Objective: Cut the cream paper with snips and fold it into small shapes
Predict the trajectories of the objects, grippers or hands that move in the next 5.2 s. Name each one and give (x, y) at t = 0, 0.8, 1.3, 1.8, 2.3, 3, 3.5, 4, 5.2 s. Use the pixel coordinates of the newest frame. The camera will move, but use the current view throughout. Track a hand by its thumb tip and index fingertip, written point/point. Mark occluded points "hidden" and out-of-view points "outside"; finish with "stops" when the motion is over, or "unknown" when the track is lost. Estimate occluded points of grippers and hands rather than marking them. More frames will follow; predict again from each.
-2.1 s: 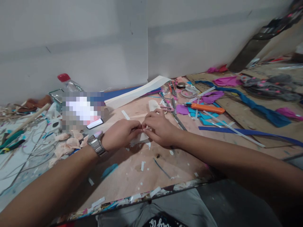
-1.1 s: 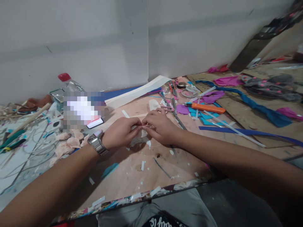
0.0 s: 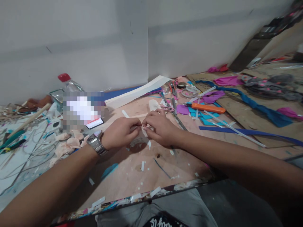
left hand: (138, 129)/(140, 132) (137, 128)/(136, 133) (136, 129)/(138, 132) (137, 127)/(138, 132) (135, 127)/(135, 132) (144, 129)/(139, 135) (138, 128)/(134, 135) (141, 129)/(136, 136) (140, 130)/(138, 135)

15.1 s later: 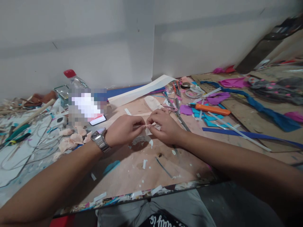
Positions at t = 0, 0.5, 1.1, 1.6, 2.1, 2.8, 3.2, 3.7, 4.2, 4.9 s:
thin cream crepe paper strip: (147, 131) (147, 130) (146, 128) (146, 130) (145, 130) (145, 131) (143, 131) (140, 134) (140, 133) (143, 131)
left hand: (145, 126)/(143, 130) (144, 126)/(143, 130) (144, 127)/(140, 133) (145, 127)/(141, 132) (144, 126)/(142, 130) (141, 127)/(141, 132) (139, 127)/(142, 133) (140, 131)/(145, 134) (145, 127)/(143, 133) (146, 127)/(140, 133)

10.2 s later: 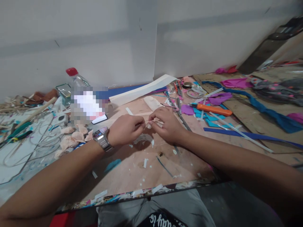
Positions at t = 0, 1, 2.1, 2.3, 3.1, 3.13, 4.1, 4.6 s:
thin cream crepe paper strip: (148, 127) (147, 126) (146, 125) (146, 124) (151, 121) (151, 121) (145, 131) (148, 129)
left hand: (145, 124)/(141, 131) (143, 124)/(142, 129) (141, 126)/(140, 131) (140, 127)/(140, 131) (140, 128)/(139, 133) (140, 128)/(139, 133) (144, 125)/(143, 130) (142, 129)/(140, 133)
right hand: (151, 122)/(150, 123) (148, 122)/(148, 122) (150, 120)/(149, 120) (150, 119)/(150, 120) (158, 111)/(157, 112) (158, 111)/(157, 111) (149, 122)/(148, 122) (152, 117)/(151, 117)

